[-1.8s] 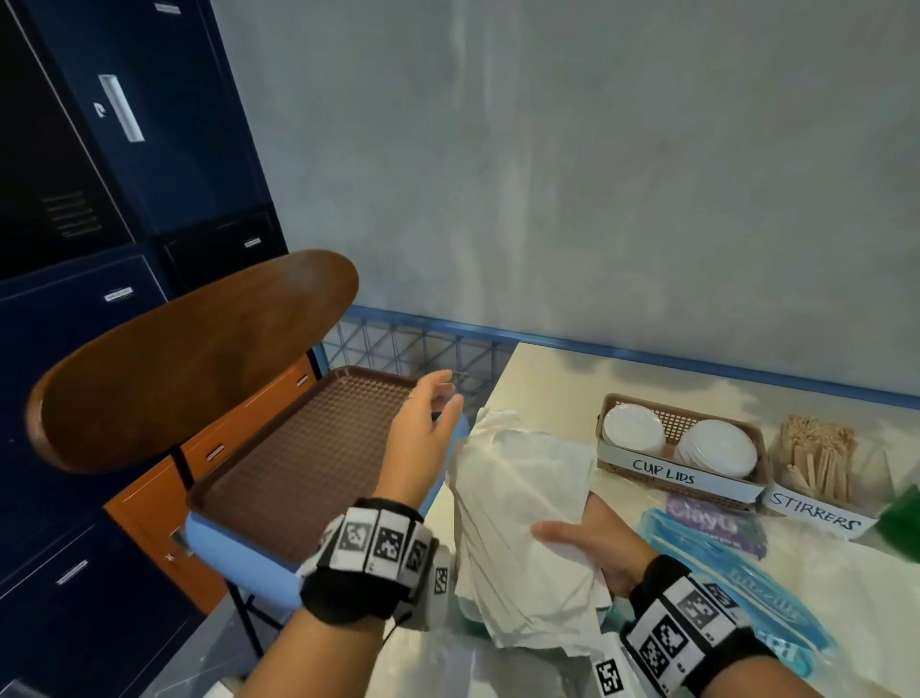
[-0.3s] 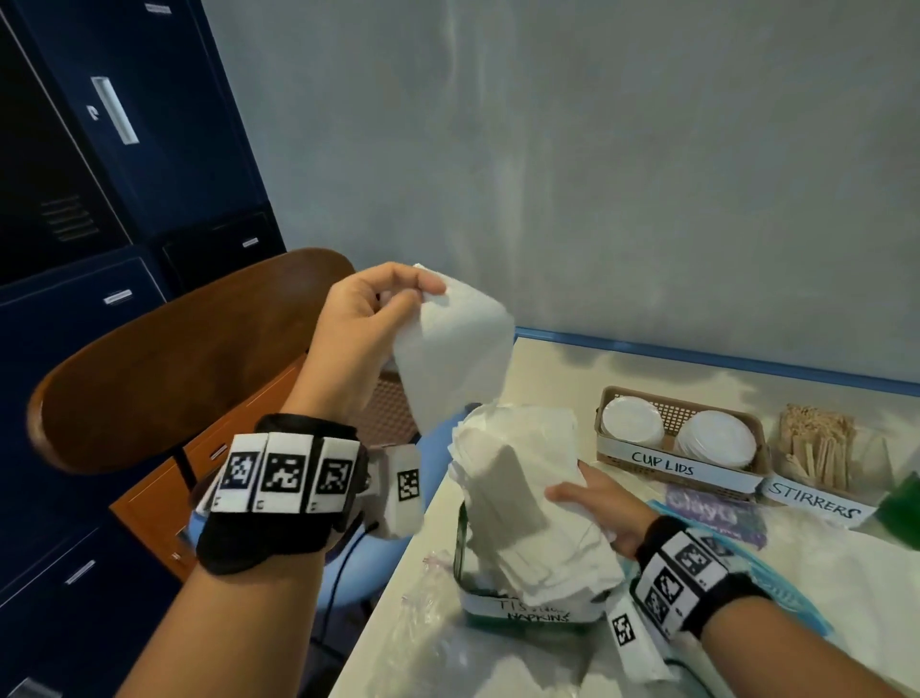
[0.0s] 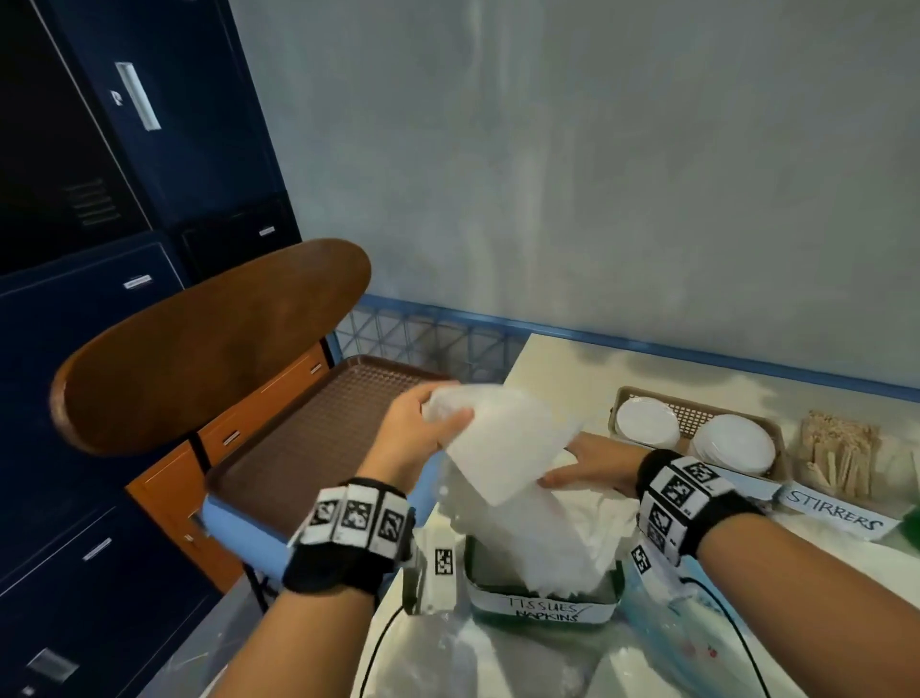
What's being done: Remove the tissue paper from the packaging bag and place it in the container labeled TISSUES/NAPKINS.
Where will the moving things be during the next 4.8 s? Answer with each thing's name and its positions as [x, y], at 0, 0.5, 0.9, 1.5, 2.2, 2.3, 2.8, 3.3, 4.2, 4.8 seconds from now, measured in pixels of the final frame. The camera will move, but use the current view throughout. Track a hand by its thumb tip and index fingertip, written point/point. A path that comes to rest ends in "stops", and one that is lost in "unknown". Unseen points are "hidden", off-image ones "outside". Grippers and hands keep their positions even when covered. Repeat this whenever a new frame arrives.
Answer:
stack of white tissues: [543, 533] [538, 541] [529, 553] [537, 567] [537, 567] [537, 567] [537, 567] [540, 566] [574, 630] [574, 630]
single white tissue sheet: [503, 436] [479, 469] [466, 463] [522, 453] [544, 516] [541, 516] [542, 498] [548, 476] [565, 516] [585, 512]
left hand: [469, 411]/[463, 390] [426, 469]/[432, 460] [435, 467]/[436, 460] [506, 453]/[503, 430] [494, 520]/[495, 526] [497, 505]/[492, 512] [482, 478]/[474, 454] [549, 590]/[530, 521] [485, 472]/[460, 479] [555, 493]/[542, 488]
right hand: [511, 476]/[532, 452] [537, 493]/[543, 482] [527, 512]/[531, 504] [523, 455]/[521, 400] [576, 513]/[575, 486] [558, 525]/[559, 481] [573, 480]/[578, 480] [593, 472]/[590, 469] [614, 525]/[595, 534] [605, 502]/[601, 484]

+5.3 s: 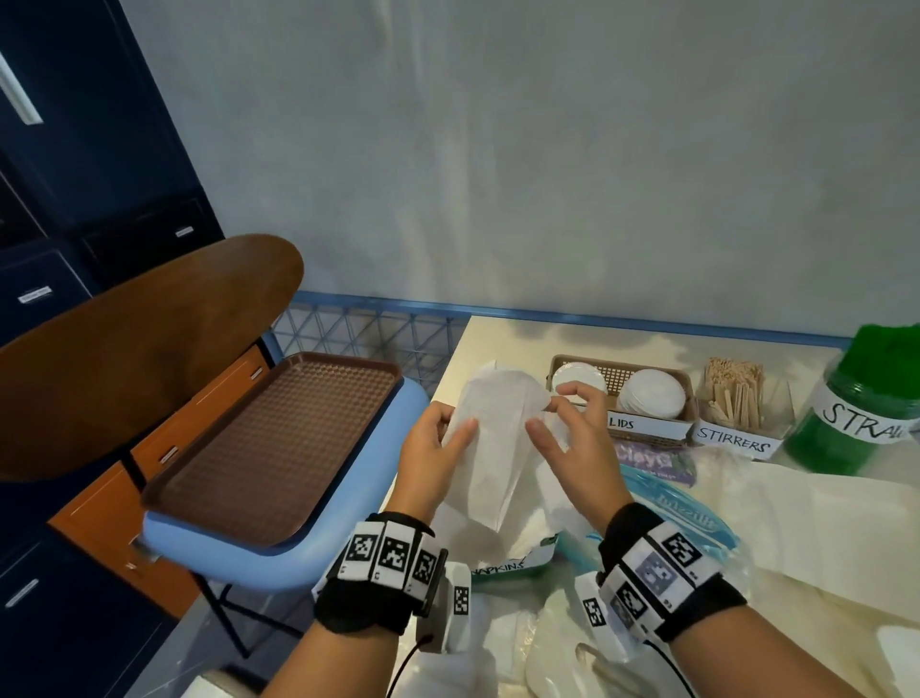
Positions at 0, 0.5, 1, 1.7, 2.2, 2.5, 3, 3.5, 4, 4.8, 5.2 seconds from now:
single white tissue sheet: [497, 439] [481, 441] [496, 462] [507, 472] [506, 485] [504, 491] [499, 485] [485, 453] [470, 551] [499, 502] [500, 487]
left hand: [472, 418]/[466, 428] [462, 421]/[453, 429] [479, 451]/[464, 447] [473, 441]/[476, 424] [492, 441]/[489, 429] [482, 448]/[475, 446] [474, 464]/[472, 451] [398, 432]/[401, 411] [493, 504]/[478, 508] [480, 483]/[474, 498] [450, 474]/[435, 489]
right hand: [516, 420]/[530, 415] [525, 415]/[523, 417] [545, 403]/[543, 407] [517, 417]/[502, 450] [488, 448]/[480, 453] [488, 432]/[479, 458] [495, 426]/[494, 440] [534, 404]/[521, 376] [466, 487]/[463, 471] [534, 453]/[534, 443] [546, 454]/[551, 442]

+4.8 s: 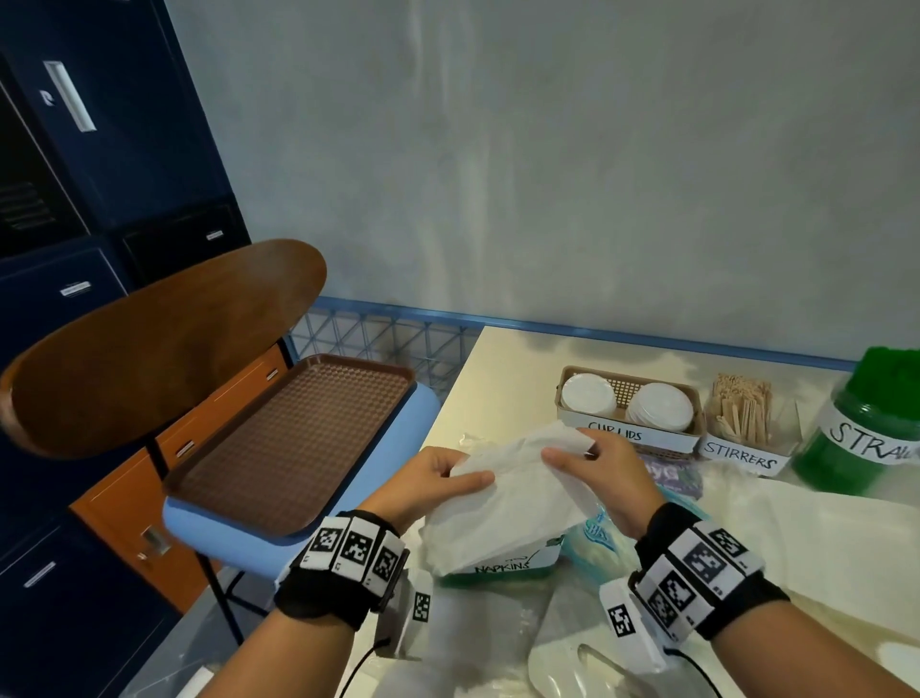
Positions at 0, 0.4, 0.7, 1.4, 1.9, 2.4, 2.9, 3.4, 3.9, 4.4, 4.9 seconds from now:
stack of white tissues: [503, 550] [503, 550] [503, 550] [488, 493] [464, 483] [498, 482] [507, 483] [493, 483] [514, 488] [521, 484] [511, 490]
single white tissue sheet: [509, 498] [509, 486] [498, 508] [497, 505] [480, 507] [503, 496] [506, 492] [499, 492] [527, 498] stops
left hand: [492, 478]/[485, 493] [462, 471]/[447, 485] [446, 492]/[440, 495] [520, 617]/[462, 488] [483, 551]/[428, 444] [485, 534]/[417, 458] [484, 499]/[403, 457] [480, 488]/[422, 427] [501, 567]/[521, 445] [512, 549]/[514, 438] [505, 536]/[504, 448]
right hand: [544, 452]/[544, 444] [555, 457]/[560, 445] [546, 483]/[553, 469] [476, 450]/[468, 433] [459, 466]/[442, 470] [545, 490]/[561, 469] [544, 484]/[575, 448] [522, 490]/[547, 427] [548, 529]/[568, 541] [540, 527]/[551, 530] [546, 534]/[562, 542]

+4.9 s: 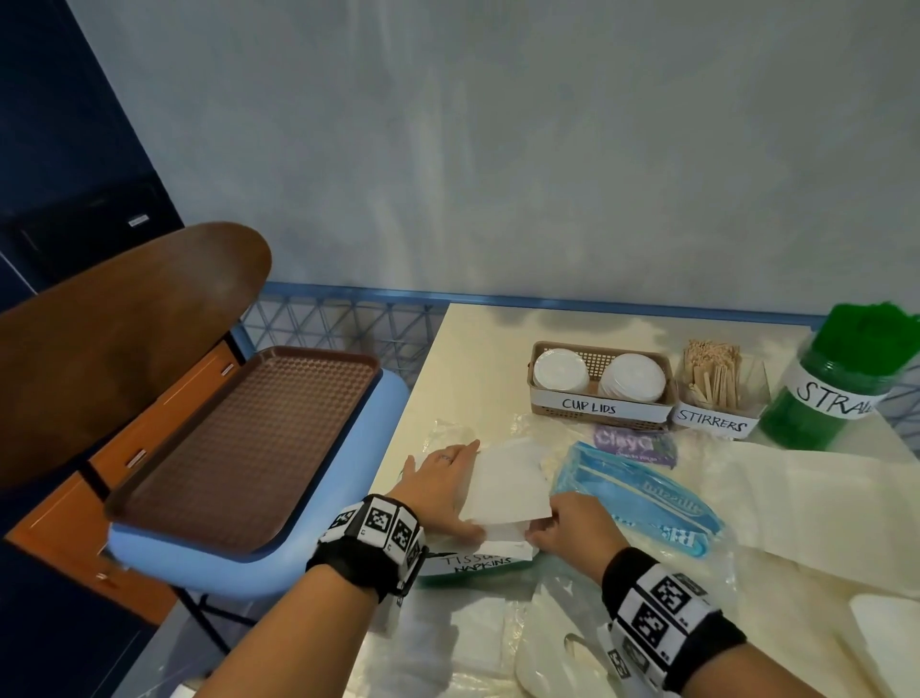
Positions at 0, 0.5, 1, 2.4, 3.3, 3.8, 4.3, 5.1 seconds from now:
stack of white tissues: [486, 504] [478, 512] [463, 519] [460, 522] [464, 524] [464, 521] [457, 523] [464, 521]
single white tissue sheet: [503, 484] [481, 507] [462, 515] [450, 519] [439, 517] [429, 505] [417, 461] [464, 515]
left hand: [484, 533]/[477, 438] [491, 542]/[470, 455] [472, 560]/[433, 496] [393, 473]/[410, 466] [408, 461]/[412, 467] [403, 464]/[404, 469] [372, 398]/[377, 401] [409, 504]/[425, 493]
right hand: [527, 526]/[544, 534] [486, 499]/[477, 449] [487, 539]/[461, 493] [487, 542]/[459, 502] [443, 535]/[426, 472] [446, 543]/[424, 483] [442, 536]/[437, 486] [493, 488]/[478, 459]

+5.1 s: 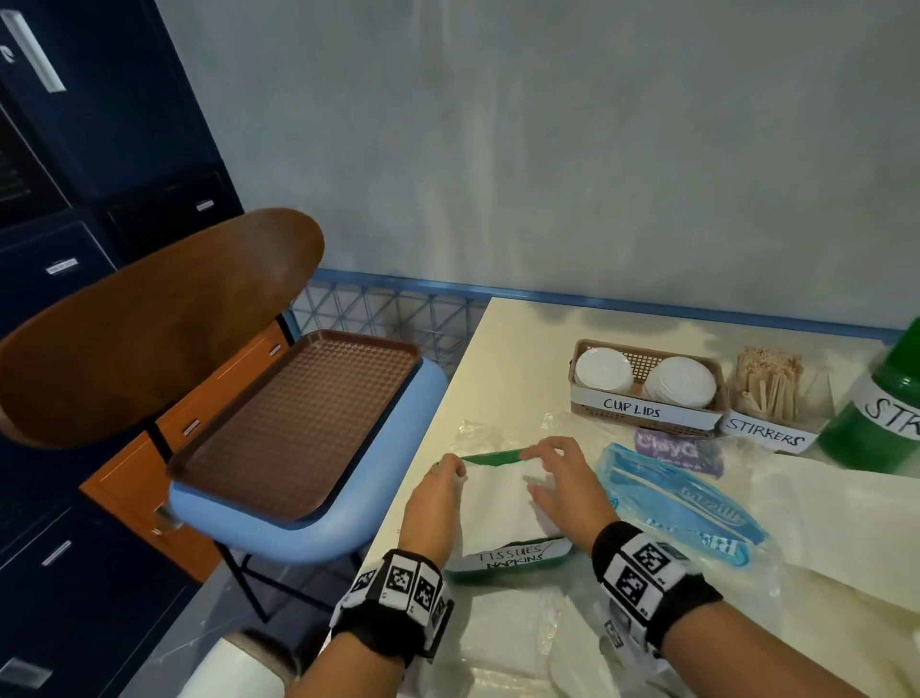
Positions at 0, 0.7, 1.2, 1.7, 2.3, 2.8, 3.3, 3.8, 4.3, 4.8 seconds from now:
stack of white tissues: [500, 509] [495, 502] [483, 490] [485, 484] [496, 480] [489, 481] [486, 484] [482, 514] stops
single white tissue sheet: [500, 504] [497, 501] [484, 499] [485, 496] [500, 492] [496, 494] [497, 494] [511, 487] [515, 488] hidden
cream quilted lid with a slot: [607, 648] [607, 648] [607, 648] [607, 648] [607, 648] [607, 648] [607, 648] [619, 654] [617, 669] [531, 462]
left hand: [447, 488]/[463, 479] [458, 494]/[459, 452] [423, 458]/[442, 458] [446, 466]/[436, 474] [467, 487]/[474, 464] [434, 496]/[460, 455] [438, 499]/[459, 464] [496, 488]/[495, 484] [477, 489]/[487, 491] [471, 479]/[476, 474]
right hand: [530, 480]/[517, 450] [548, 503]/[520, 453] [516, 507]/[494, 458] [493, 519]/[497, 454] [534, 502]/[537, 453] [538, 488]/[536, 455] [536, 498]/[525, 458] [575, 599]/[588, 597] [594, 667]/[610, 652] [511, 487]/[506, 461]

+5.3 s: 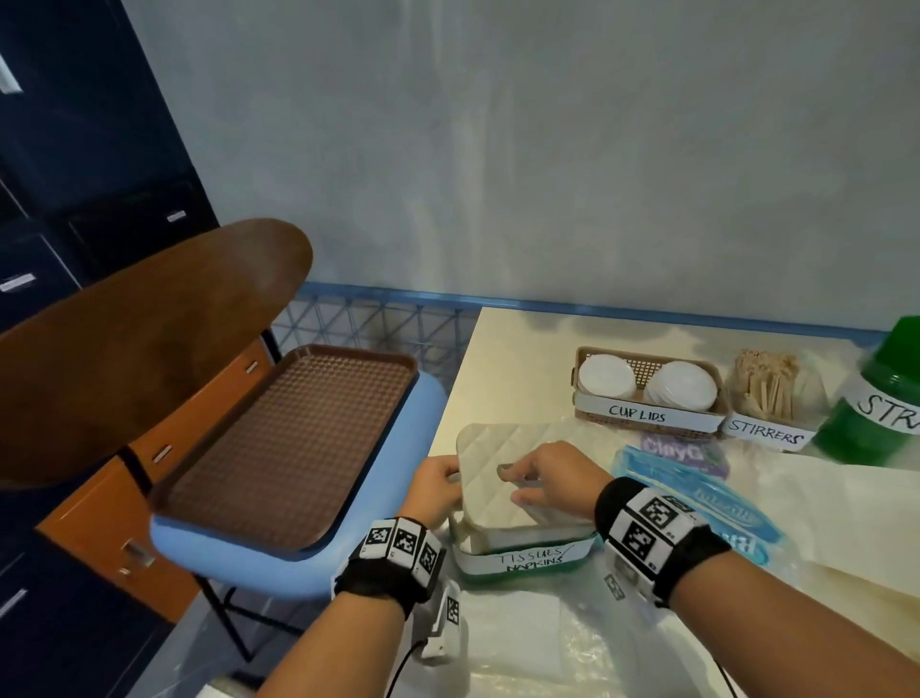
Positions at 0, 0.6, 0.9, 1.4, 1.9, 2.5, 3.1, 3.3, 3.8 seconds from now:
single white tissue sheet: hidden [503, 479] [501, 487] [520, 485] [520, 485] [520, 485] [520, 485] [534, 483] [552, 325]
green container labeled TISSUES/NAPKINS: [523, 535] [523, 535] [523, 535] [523, 535] [523, 535] [523, 535] [528, 521] [539, 519] [550, 360]
cream quilted lid with a slot: [526, 475] [513, 488] [513, 498] [518, 489] [519, 501] [520, 505] [525, 502] [533, 496] [551, 337]
left hand: [481, 485]/[489, 479] [468, 463]/[455, 443] [454, 478]/[447, 467] [447, 479]/[442, 460] [457, 493]/[442, 466] [495, 524]/[478, 485] [474, 489]/[450, 486] [489, 480]/[478, 492] [505, 313]/[495, 325]
right hand: [510, 493]/[503, 469] [508, 470]/[493, 473] [522, 462]/[512, 431] [555, 448]/[555, 426] [565, 461]/[565, 441] [550, 481]/[555, 448] [576, 458]/[595, 441] [586, 458]/[581, 495] [623, 314]/[600, 344]

